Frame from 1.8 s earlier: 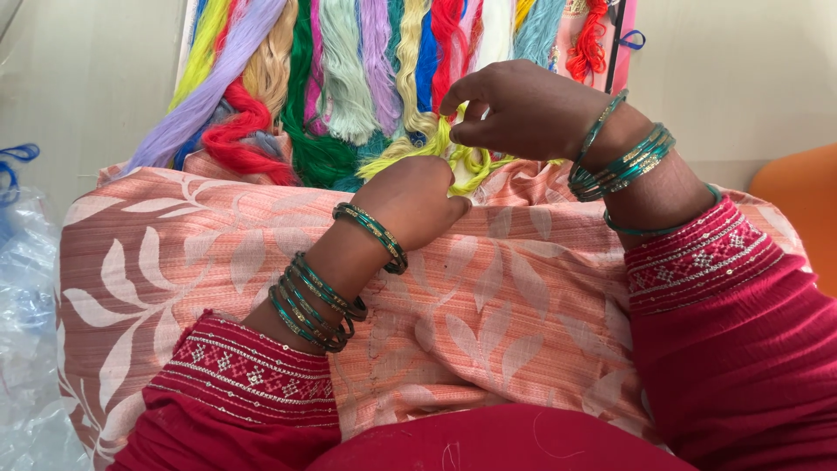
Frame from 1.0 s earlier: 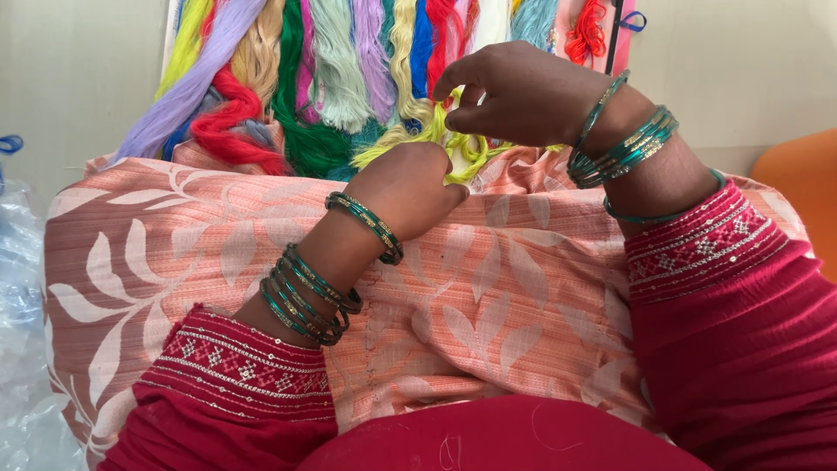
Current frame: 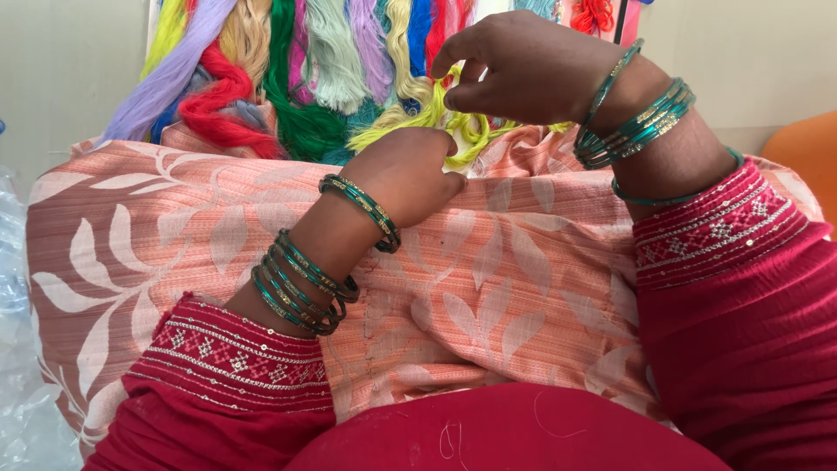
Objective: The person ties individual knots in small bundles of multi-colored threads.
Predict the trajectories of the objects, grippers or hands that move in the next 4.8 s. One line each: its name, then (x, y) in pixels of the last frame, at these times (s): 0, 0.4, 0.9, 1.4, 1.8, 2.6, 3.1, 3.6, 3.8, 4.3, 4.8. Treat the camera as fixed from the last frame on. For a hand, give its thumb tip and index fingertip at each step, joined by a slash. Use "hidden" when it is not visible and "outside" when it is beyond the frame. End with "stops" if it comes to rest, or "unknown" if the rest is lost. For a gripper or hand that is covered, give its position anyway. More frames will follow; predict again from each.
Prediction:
neon yellow thread bundle: (442, 115) (443, 116) (453, 105) (430, 103) (419, 111) (447, 26) (474, 98) (434, 25) (467, 19) (415, 56) (437, 27)
left hand: (457, 179)/(443, 170) (457, 179)/(443, 169) (441, 125)/(432, 126) (394, 20)/(399, 54) (412, 38)/(414, 66) outside (372, 22)/(396, 23) (348, 2)/outside (365, 13)/outside (380, 19)/outside (342, 1)/outside
right hand: (448, 95)/(432, 74) (448, 95)/(433, 73) outside (456, 151)/(444, 149) (441, 127)/(451, 139) outside outside (501, 32)/(483, 56) (546, 10)/(521, 41) (456, 122)/(417, 65) (494, 3)/(476, 20)

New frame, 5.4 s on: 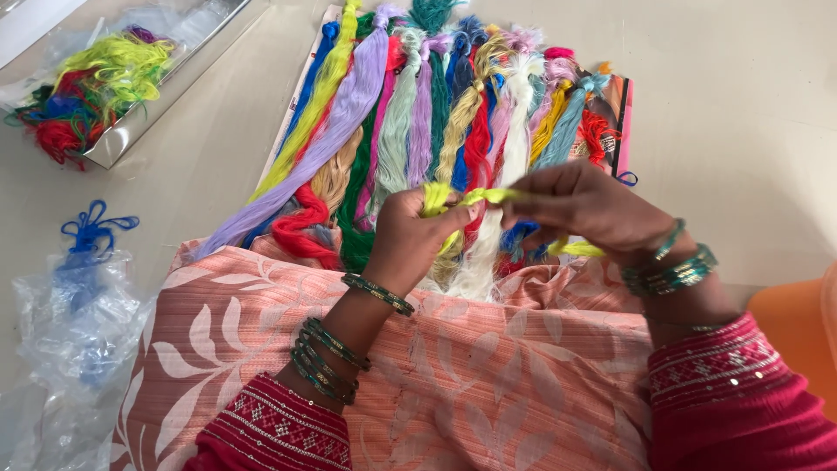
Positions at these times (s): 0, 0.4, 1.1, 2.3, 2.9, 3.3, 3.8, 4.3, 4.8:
neon yellow thread bundle: (477, 196) (471, 205) (471, 194) (462, 191) (471, 191) (464, 198) (459, 204) stops
left hand: (473, 214)/(467, 210) (469, 213)/(460, 214) (464, 201)/(462, 203) (436, 181)/(402, 148) (464, 204)/(461, 206) (463, 207)/(453, 209) (458, 210)/(449, 214) (457, 213)/(447, 214) (459, 217)/(453, 219)
right hand: (518, 209)/(499, 203) (489, 220)/(474, 200) (489, 213)/(481, 190) (483, 202)/(495, 200) (477, 209)/(488, 200) (470, 213)/(485, 211) (465, 220)/(473, 210) stops

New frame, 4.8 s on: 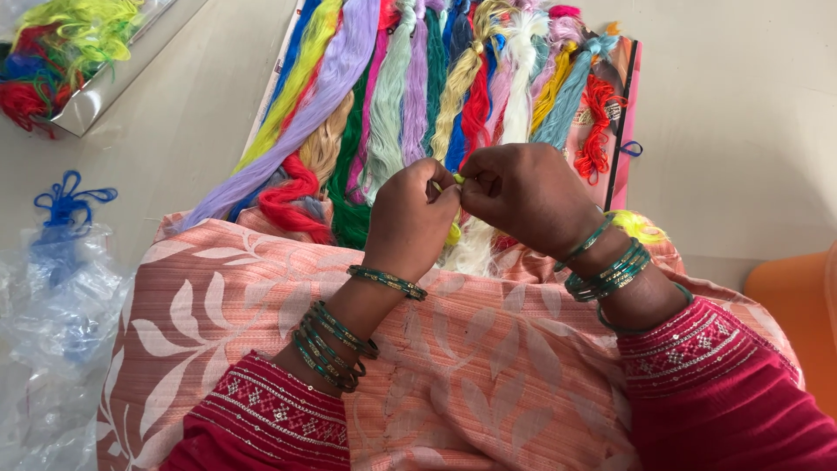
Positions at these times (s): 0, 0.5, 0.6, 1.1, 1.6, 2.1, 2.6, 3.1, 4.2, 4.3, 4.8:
neon yellow thread bundle: (458, 179) (458, 181) (459, 181) (464, 196) (478, 229) (476, 232) (478, 233) (478, 233) (428, 233) (430, 234) (450, 225)
left hand: (457, 188)/(450, 191) (455, 190)/(451, 192) (456, 190)/(451, 192) (460, 199)/(458, 197) (463, 204)/(458, 199) (461, 203)/(457, 199) (461, 206)/(459, 201) (463, 207)/(459, 202) (382, 132)/(383, 170) (386, 132)/(387, 170) (390, 134)/(397, 166)
right hand: (466, 190)/(467, 181) (467, 189)/(466, 177) (466, 190)/(465, 179) (466, 193)/(465, 182) (466, 196)/(465, 192) (465, 199)/(465, 197) (467, 204)/(463, 200) (467, 203)/(459, 198) (460, 233)/(462, 230) (466, 234)/(467, 231) (419, 278)/(409, 261)

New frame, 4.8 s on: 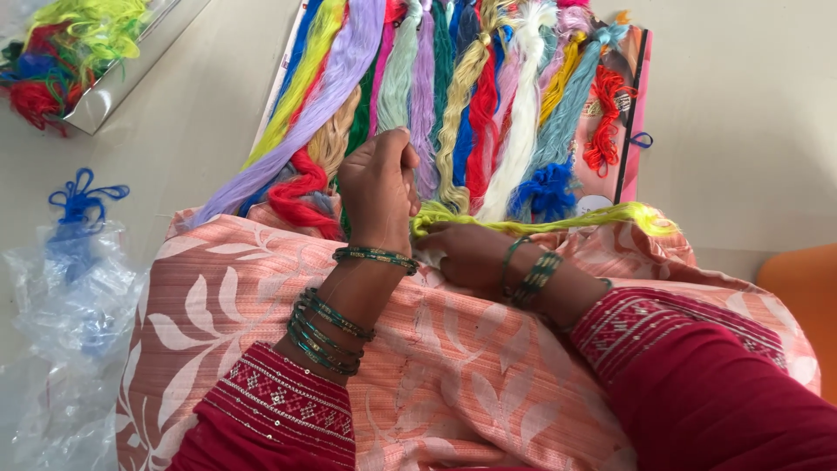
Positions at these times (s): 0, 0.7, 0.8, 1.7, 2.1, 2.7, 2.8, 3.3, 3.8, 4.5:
neon yellow thread bundle: (458, 220) (478, 193) (468, 193) (507, 182) (469, 198) (465, 132) (462, 145) (479, 170) (477, 156) (464, 157)
left hand: (398, 130)/(406, 162) (434, 144)/(454, 202) (435, 143)/(460, 214) (368, 129)/(383, 126) (384, 132)/(399, 128) (363, 149)/(367, 136) (360, 144)/(357, 133) (470, 172)/(485, 177) (466, 170)/(479, 174) (469, 162)/(464, 162)
right hand: (428, 272)/(417, 256) (470, 164)/(462, 183) (469, 169)/(459, 184) (706, 145)/(713, 148) (519, 178)/(501, 122) (569, 120)/(546, 141) (558, 124)/(536, 149) (499, 153)/(499, 200) (497, 155)/(490, 146) (483, 149)/(478, 157)

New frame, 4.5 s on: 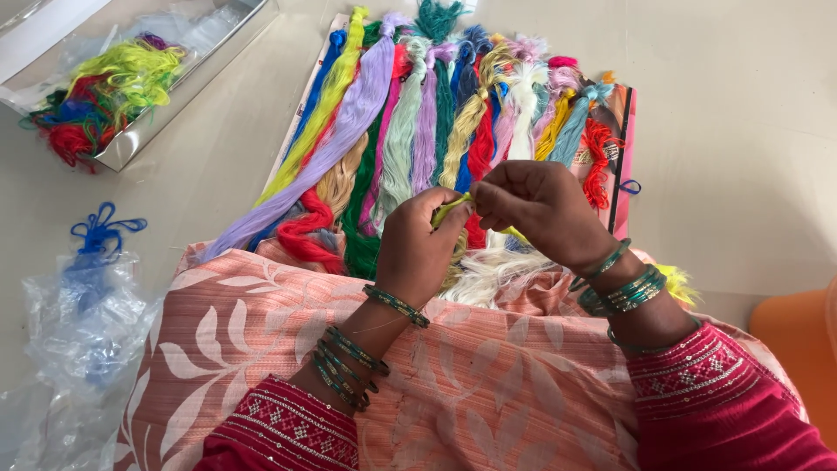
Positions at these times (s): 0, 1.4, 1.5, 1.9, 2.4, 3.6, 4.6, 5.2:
neon yellow thread bundle: (464, 200) (474, 213) (475, 215) (474, 217) (474, 196) (471, 224) (467, 216) (467, 217)
left hand: (468, 204)/(464, 204) (469, 223)/(459, 223) (471, 224)/(459, 226) (472, 225)/(459, 226) (469, 203)/(475, 208) (461, 215)/(467, 230) (475, 220)/(474, 238) (478, 226)/(479, 236)
right hand: (481, 193)/(477, 200) (481, 213)/(485, 215) (481, 217)/(487, 217) (481, 222)/(493, 219) (479, 197)/(489, 197) (469, 212)/(480, 209) (475, 210)/(468, 214) (476, 211)/(465, 216)

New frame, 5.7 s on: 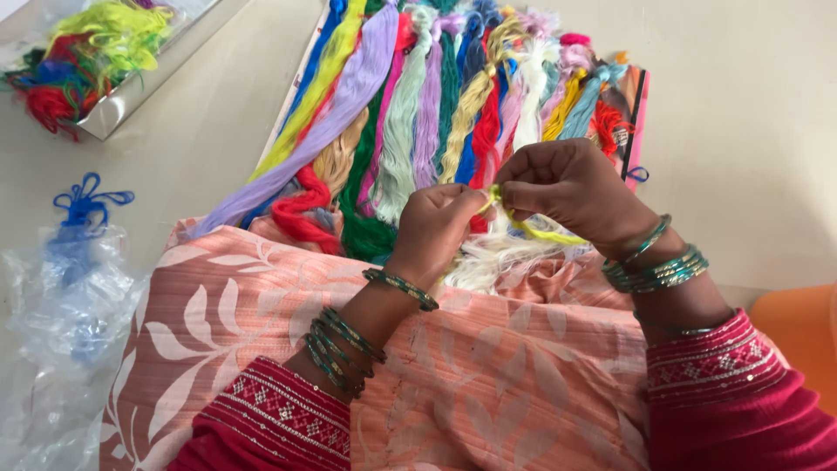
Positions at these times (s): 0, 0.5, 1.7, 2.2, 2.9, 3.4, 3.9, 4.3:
neon yellow thread bundle: (494, 195) (484, 200) (479, 190) (482, 190) (492, 201) (517, 232) (515, 234) (514, 239)
left hand: (482, 195)/(487, 216) (478, 201)/(483, 208) (478, 194)/(482, 196) (478, 198)/(481, 203) (484, 210)/(482, 191) (482, 209)/(479, 196) (482, 213)/(476, 198) (479, 219)/(472, 209)
right hand: (503, 192)/(496, 189) (494, 194)/(481, 191) (484, 191)/(484, 177) (482, 197)/(495, 190) (492, 205)/(507, 208) (493, 209)/(503, 210) (490, 212)/(498, 213) (487, 217)/(495, 216)

